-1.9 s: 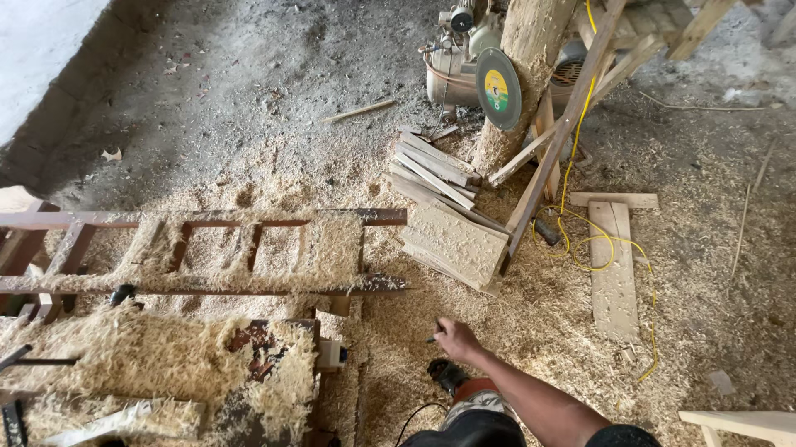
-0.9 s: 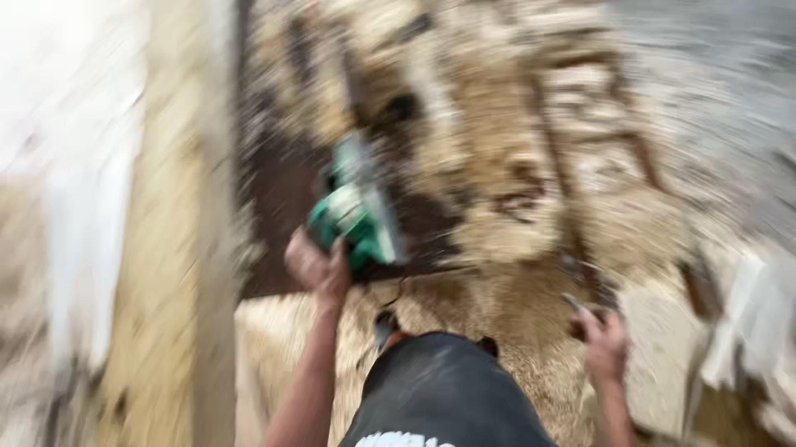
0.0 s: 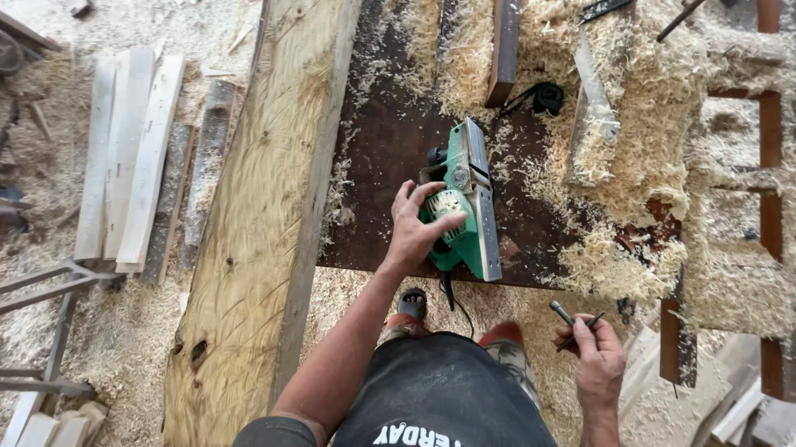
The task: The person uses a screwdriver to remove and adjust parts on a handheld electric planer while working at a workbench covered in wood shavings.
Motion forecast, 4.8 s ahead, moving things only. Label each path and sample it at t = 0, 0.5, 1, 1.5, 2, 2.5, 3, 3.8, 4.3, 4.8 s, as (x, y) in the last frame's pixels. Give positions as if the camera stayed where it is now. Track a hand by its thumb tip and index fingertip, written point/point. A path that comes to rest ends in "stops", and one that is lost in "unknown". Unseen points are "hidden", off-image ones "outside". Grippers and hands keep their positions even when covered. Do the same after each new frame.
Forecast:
green electric hand planer: (464, 205) (475, 189) (486, 195) (477, 202) stops
small T-handle socket wrench: (571, 322) (582, 301) (649, 267) (592, 223) (606, 152) (438, 210) (383, 257) (357, 272) hidden hidden
short pale wooden board: (597, 106) (597, 106) (597, 106) (597, 106) (597, 106) (597, 106) (593, 45) (588, 46) (743, 71) (779, 310)
left hand: (460, 218)/(440, 189) (411, 182)/(390, 163) (423, 190)/(424, 201) (405, 192)/(403, 192) (422, 167)/(415, 159) (432, 178)/(432, 160) (368, 231)/(371, 216) (346, 243)/(348, 229) (323, 201)/(327, 192) unknown
right hand: (584, 322)/(575, 315) (598, 302)/(590, 299) (666, 255)/(660, 251) (596, 217)/(590, 216) (614, 143)/(602, 145) (553, 121)/(563, 110) (575, 127)/(575, 133) (545, 140)/(567, 136) (642, 179)/(641, 182) (738, 329)/(747, 313)

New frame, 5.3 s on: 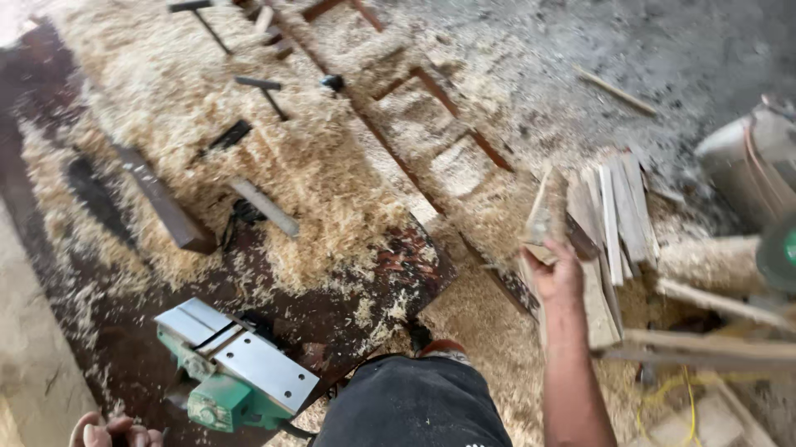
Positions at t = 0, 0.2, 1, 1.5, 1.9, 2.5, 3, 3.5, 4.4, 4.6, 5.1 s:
green electric hand planer: (234, 369) (234, 369) (234, 369) (234, 369) (255, 349) (252, 343) (253, 349) (255, 347) (261, 353) (256, 353) (254, 352)
small T-handle socket wrench: hidden outside (257, 360) (312, 268) (319, 257) (363, 241) (408, 203) (289, 281) (325, 272) (282, 291) (255, 307)
short pale wooden board: (546, 217) (525, 190) hidden hidden hidden hidden hidden hidden hidden hidden hidden
left hand: (90, 433)/(96, 422) outside (240, 355)/(218, 331) (179, 332)/(129, 335) (235, 332)/(195, 327) (230, 329)/(190, 324) (227, 331)/(188, 326) (229, 337)/(190, 332) (218, 339)/(172, 350) stops
right hand: (546, 242)/(547, 229) (567, 206)/(557, 204) (285, 368)/(264, 341) (306, 255)/(303, 265) (308, 244)/(314, 243) (358, 221)/(353, 236) (404, 180)/(395, 184) (292, 299)/(292, 290) (330, 264)/(328, 262) (285, 280)/(280, 277) (248, 295)/(241, 288)

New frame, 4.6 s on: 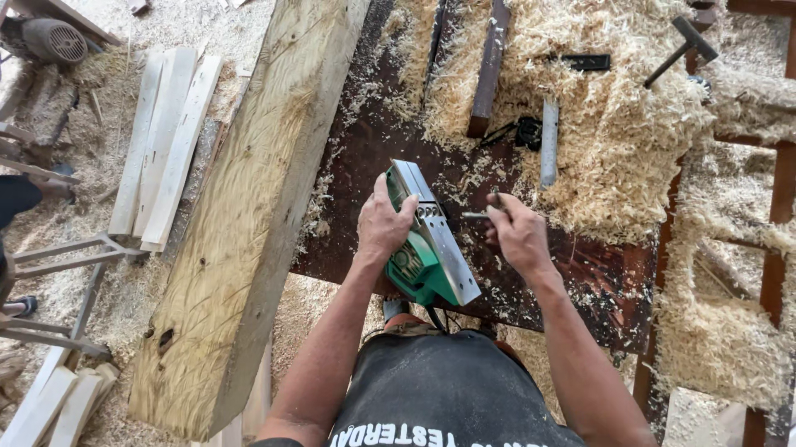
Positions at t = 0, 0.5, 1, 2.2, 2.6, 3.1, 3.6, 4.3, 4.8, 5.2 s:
green electric hand planer: (425, 237) (418, 234) (410, 234) (416, 221) (420, 223) (416, 226) (411, 219) stops
small T-handle socket wrench: (481, 215) (450, 205) (446, 202) (437, 206) (463, 202) (454, 206) (451, 208) (450, 215) (458, 213) (448, 214)
left hand: (413, 197)/(379, 173) (415, 198)/(376, 170) (417, 199)/(377, 169) (418, 210)/(401, 165) (421, 207)/(397, 158) (419, 206)/(394, 159) (421, 204)/(393, 158) (419, 203)/(397, 152) (421, 208)/(400, 156) (420, 207)/(395, 159)
right hand: (494, 210)/(488, 203) (458, 192)/(455, 181) (447, 188)/(450, 179) (438, 205)/(443, 197) (469, 197)/(459, 182) (458, 192)/(458, 196) (456, 196)/(458, 204) (455, 196)/(458, 199) (459, 196)/(461, 198) (450, 190)/(453, 187)

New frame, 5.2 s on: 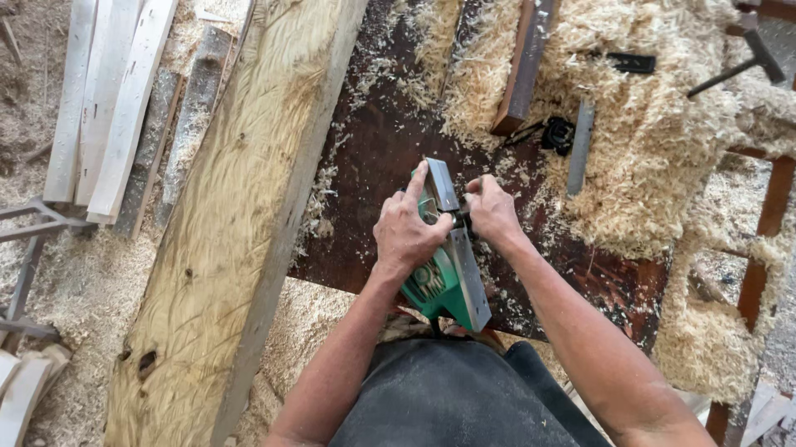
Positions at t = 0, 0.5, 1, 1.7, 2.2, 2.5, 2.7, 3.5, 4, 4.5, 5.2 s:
green electric hand planer: (448, 248) (448, 245) (448, 249) (441, 234) (448, 250) (450, 251) (450, 250) (446, 246) (445, 241) (446, 234) (444, 246)
small T-handle socket wrench: (465, 214) (464, 218) (464, 227) (460, 215) (474, 227) (472, 226) (468, 227) (455, 229) (456, 234) (454, 233) (444, 229)
right hand: (470, 188)/(473, 184) (470, 201)/(478, 195) (462, 207)/(469, 205) (465, 203)/(464, 195) (483, 216)/(486, 199) (478, 212)/(478, 211) (476, 215)/(470, 213) (466, 212)/(473, 213) (459, 211)/(472, 222) (464, 214)/(474, 227) (445, 209)/(457, 220)

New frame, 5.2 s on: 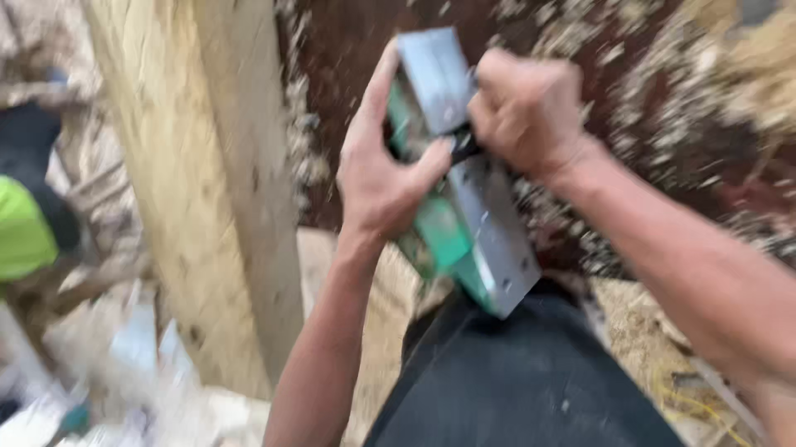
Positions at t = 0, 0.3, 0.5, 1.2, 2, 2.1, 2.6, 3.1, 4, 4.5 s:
green electric hand planer: (460, 186) (451, 202) (453, 204) (461, 195) (466, 197) (466, 199) (466, 191) (466, 202) (462, 199) (459, 216)
small T-handle socket wrench: (470, 137) (482, 145) (509, 129) (516, 132) (499, 135) (494, 132) (487, 127) (478, 125) (464, 119) (454, 137)
left hand: (441, 150)/(386, 40) (435, 168)/(374, 59) (441, 170)/(383, 56) (447, 164)/(390, 58) (433, 155)/(377, 62) (430, 155)/(378, 63) (433, 149)/(373, 62) (434, 152)/(370, 65) (437, 152)/(374, 68) (440, 173)/(401, 88)
right hand: (468, 97)/(492, 115) (510, 148)/(490, 143) (548, 143)/(542, 147) (531, 123)/(518, 126) (528, 112)/(526, 52) (517, 109)/(520, 51) (492, 112)/(487, 114) (474, 103)/(475, 65) (466, 92)/(478, 58) (443, 118)/(456, 109)

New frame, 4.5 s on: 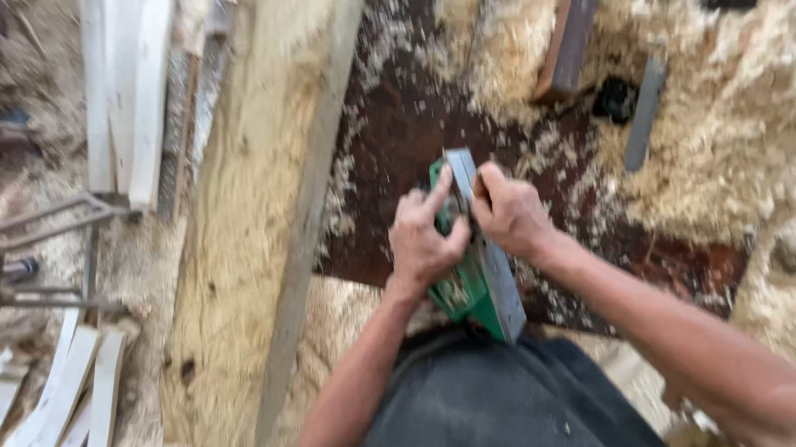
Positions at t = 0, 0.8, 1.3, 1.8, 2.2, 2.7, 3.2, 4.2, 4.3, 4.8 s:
green electric hand planer: (476, 252) (481, 244) (483, 242) (477, 238) (476, 238) (480, 244) (482, 243) stops
small T-handle socket wrench: (478, 199) (503, 207) (492, 211) (486, 199) (477, 192) (493, 208) (543, 199) (528, 226) (525, 217) (521, 210)
left hand: (466, 221)/(449, 162) (466, 220)/(430, 176) (470, 218)/(432, 171) (467, 216)/(443, 161) (465, 215)/(462, 166) (477, 215)/(475, 165) (482, 216)/(460, 143) (490, 215)/(466, 143) stops
right hand: (472, 185)/(481, 181) (509, 198)/(514, 163) (501, 190)/(494, 169) (481, 192)/(496, 193) (481, 177)/(491, 186) (492, 217)/(502, 209) (553, 209)/(542, 196) (538, 227)/(538, 201) (540, 221)/(539, 196) (536, 208)/(528, 200)

